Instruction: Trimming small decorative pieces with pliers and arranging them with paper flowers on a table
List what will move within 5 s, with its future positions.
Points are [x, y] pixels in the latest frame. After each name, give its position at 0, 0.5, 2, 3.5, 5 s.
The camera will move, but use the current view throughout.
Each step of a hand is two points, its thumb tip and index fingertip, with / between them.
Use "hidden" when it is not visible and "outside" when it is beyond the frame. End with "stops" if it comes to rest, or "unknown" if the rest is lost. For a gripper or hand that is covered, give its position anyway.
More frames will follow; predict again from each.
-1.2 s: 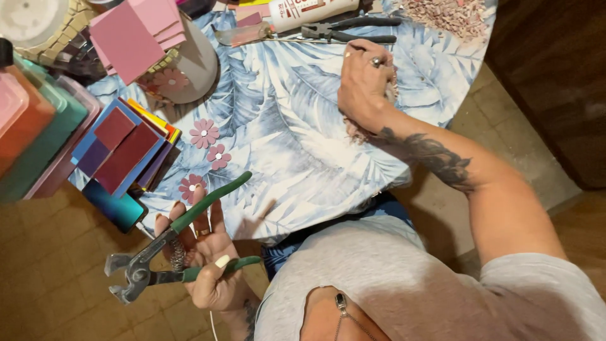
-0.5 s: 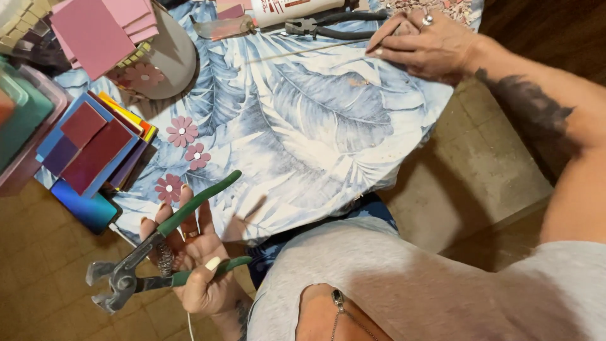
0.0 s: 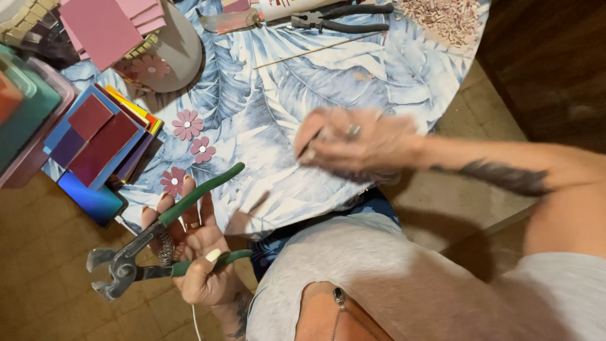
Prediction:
green-handled nipper pliers: [145, 258] [160, 241] [258, 113] [305, 34] [305, 34]
pink cloth rag: [341, 142] [395, 78] [428, 38] stops
left hand: [213, 254]/[148, 213] [232, 239]/[213, 234] [266, 103]/[273, 94] [85, 231]/[63, 223] [110, 191]/[77, 193]
right hand: [331, 138]/[308, 151] [368, 95]/[348, 80] [281, 162]/[255, 81] [296, 52]/[291, 25] [121, 138]/[96, 111]

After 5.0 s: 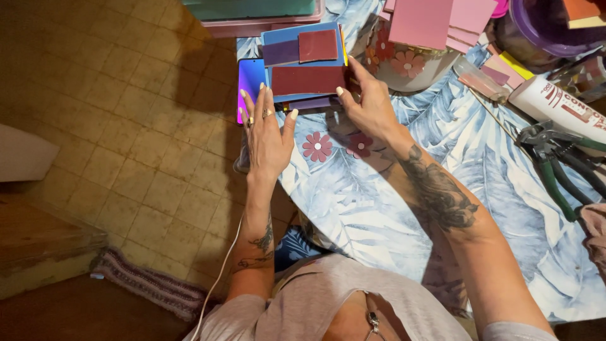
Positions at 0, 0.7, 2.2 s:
small maroon square tile: [317, 45] [316, 45] [324, 75]
left hand: [292, 114]/[267, 90] [278, 111]/[250, 88] [278, 87]/[259, 67]
right hand: [342, 88]/[348, 53] [319, 60]/[324, 18] [346, 71]/[349, 51]

